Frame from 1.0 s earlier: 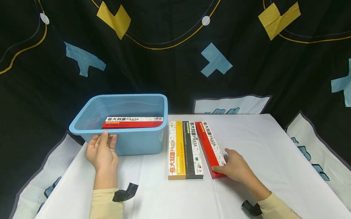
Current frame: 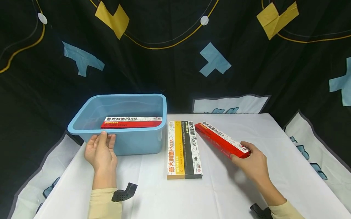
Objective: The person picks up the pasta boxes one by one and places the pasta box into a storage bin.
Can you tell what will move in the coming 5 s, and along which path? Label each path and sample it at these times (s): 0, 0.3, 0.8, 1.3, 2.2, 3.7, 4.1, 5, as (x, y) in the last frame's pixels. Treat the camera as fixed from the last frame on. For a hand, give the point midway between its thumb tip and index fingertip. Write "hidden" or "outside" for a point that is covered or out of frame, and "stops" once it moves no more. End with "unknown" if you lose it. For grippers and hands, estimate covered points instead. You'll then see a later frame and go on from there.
red and white pasta box: (220, 140) (224, 139) (231, 137) (230, 124) (183, 104) (131, 112) (130, 118) (130, 118)
right hand: (231, 148) (236, 143) (247, 138) (253, 124) (208, 98) (146, 103) (147, 101) (183, 109)

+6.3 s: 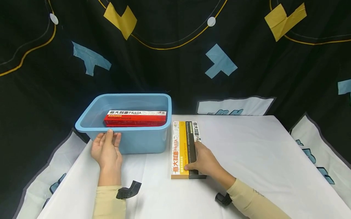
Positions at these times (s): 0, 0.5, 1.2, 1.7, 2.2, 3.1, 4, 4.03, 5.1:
black and white pasta box: (195, 148) (195, 148) (205, 151) (221, 147) (225, 136) (170, 113) (129, 125) stops
right hand: (185, 154) (195, 160) (216, 167) (234, 152) (244, 139) (193, 109) (146, 116) (145, 116) (187, 134)

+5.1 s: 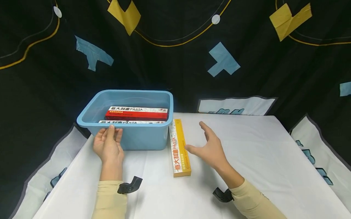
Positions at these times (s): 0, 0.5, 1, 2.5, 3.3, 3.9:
yellow and white pasta box: (179, 147) (178, 146) (179, 146) (215, 102) (148, 103) hidden
right hand: (188, 132) (175, 156) (178, 164) (236, 103) (166, 92) unknown

